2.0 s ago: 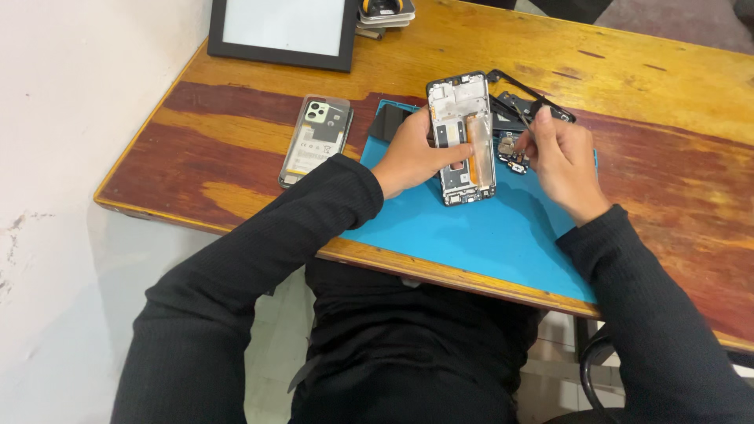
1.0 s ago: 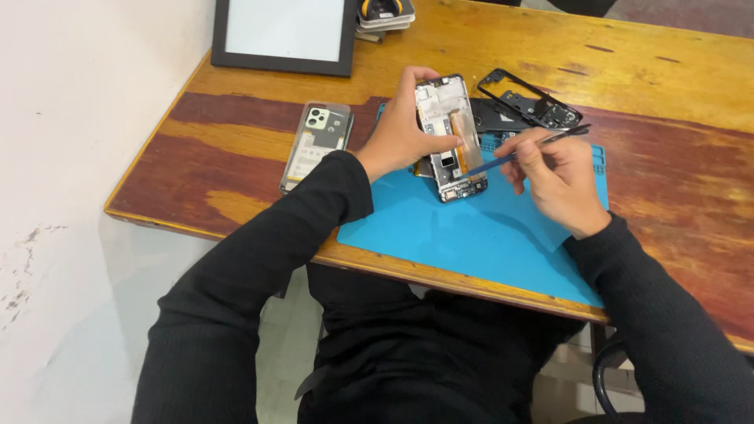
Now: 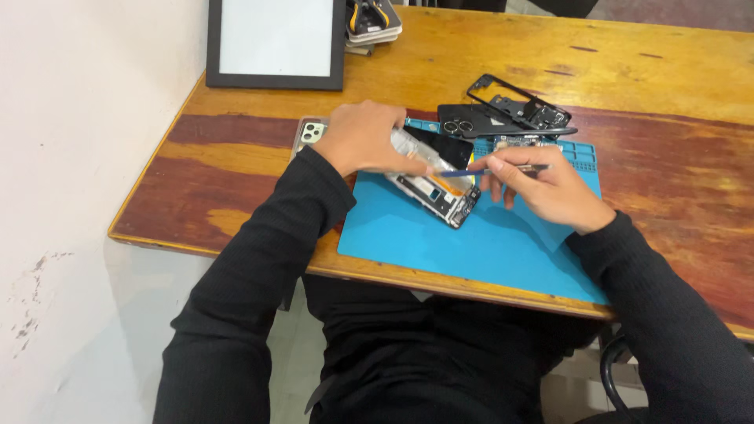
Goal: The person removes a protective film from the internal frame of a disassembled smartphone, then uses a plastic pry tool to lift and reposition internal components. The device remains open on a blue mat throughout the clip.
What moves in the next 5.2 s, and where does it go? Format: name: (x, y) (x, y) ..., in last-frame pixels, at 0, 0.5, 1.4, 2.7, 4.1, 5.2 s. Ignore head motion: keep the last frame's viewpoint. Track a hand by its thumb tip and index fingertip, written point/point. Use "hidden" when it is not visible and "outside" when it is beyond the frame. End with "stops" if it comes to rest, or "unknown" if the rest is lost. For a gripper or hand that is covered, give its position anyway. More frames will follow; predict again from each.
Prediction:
open smartphone chassis: (430, 181) (425, 191) (446, 178) (440, 168) stops
blue-tipped pry tool: (490, 172) (494, 211) (493, 177) (491, 166) stops
left hand: (425, 174)/(395, 134) (427, 179)/(403, 158) (448, 165)/(414, 157) (439, 161)/(425, 149) stops
right hand: (493, 164)/(474, 173) (511, 217)/(470, 211) (498, 183)/(519, 182) (473, 169)/(504, 170) (464, 170)/(492, 166) (468, 173)/(499, 174)

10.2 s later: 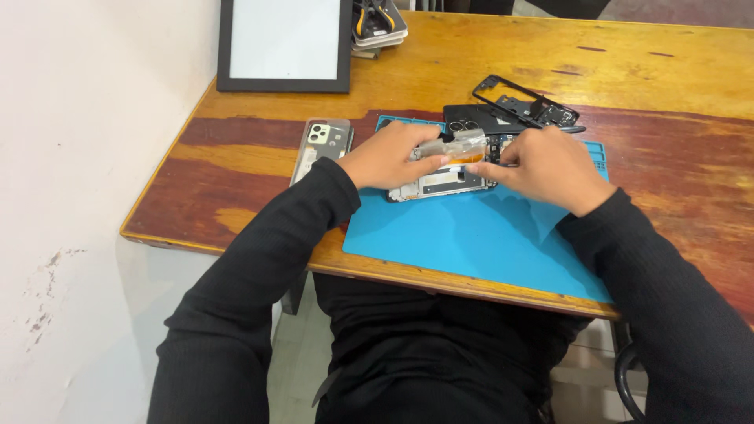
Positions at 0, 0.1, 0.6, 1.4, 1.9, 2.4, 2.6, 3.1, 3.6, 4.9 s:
left hand: (444, 162)/(430, 154) (446, 162)/(432, 155) (455, 160)/(440, 152) (456, 161)/(440, 152) (452, 160)/(439, 152) (453, 158)/(445, 149) (450, 159)/(444, 149) (447, 161)/(438, 153) (444, 161)/(430, 156) (445, 161)/(432, 154)
right hand: (473, 175)/(516, 185) (475, 174)/(515, 182) (478, 171)/(512, 176) (481, 173)/(521, 180) (479, 171)/(518, 178) (478, 169)/(519, 174) (469, 169)/(501, 174) (473, 171)/(513, 176) (478, 171)/(515, 174) (466, 171)/(503, 179)

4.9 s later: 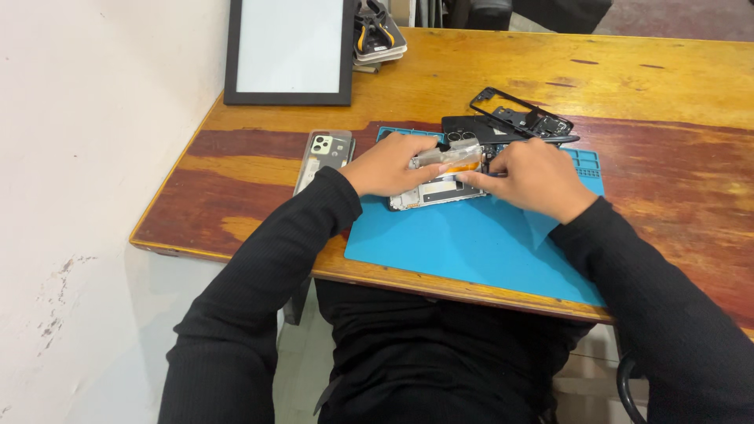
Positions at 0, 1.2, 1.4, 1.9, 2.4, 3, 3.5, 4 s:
right hand: (465, 180)/(502, 187) (465, 182)/(500, 187) (472, 183)/(508, 186) (476, 180)/(520, 189) (467, 185)/(501, 187) (472, 181)/(510, 194) stops

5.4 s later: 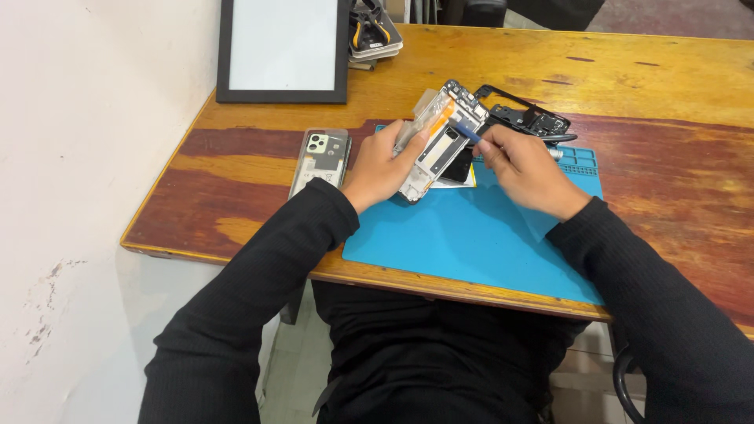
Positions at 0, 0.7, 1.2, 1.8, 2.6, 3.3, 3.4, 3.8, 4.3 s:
blue-tipped pry tool: (477, 139) (468, 139) (479, 153) (483, 148) (493, 157) (486, 161) (487, 161) (488, 163) (487, 169)
left hand: (424, 133)/(415, 144) (442, 160)/(434, 118) (432, 148)/(430, 122) (440, 151)/(441, 120) stops
right hand: (480, 147)/(479, 154) (472, 147)/(467, 127) (477, 156)/(476, 155) (473, 152)/(463, 140) (476, 156)/(454, 141) (480, 166)/(447, 146) stops

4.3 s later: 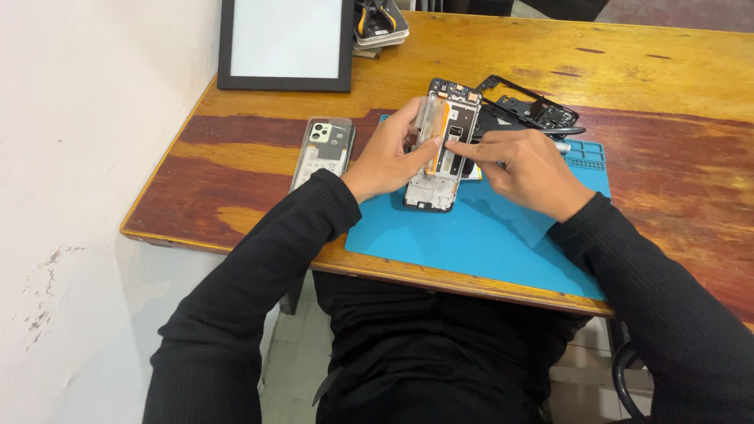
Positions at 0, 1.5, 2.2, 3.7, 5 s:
blue-tipped pry tool: (491, 161) (490, 164) (488, 167) (495, 134) (492, 141)
right hand: (488, 163)/(450, 143) (481, 168)/(446, 147) (479, 169)/(440, 151) (479, 125)/(472, 111) (475, 133)/(463, 119)

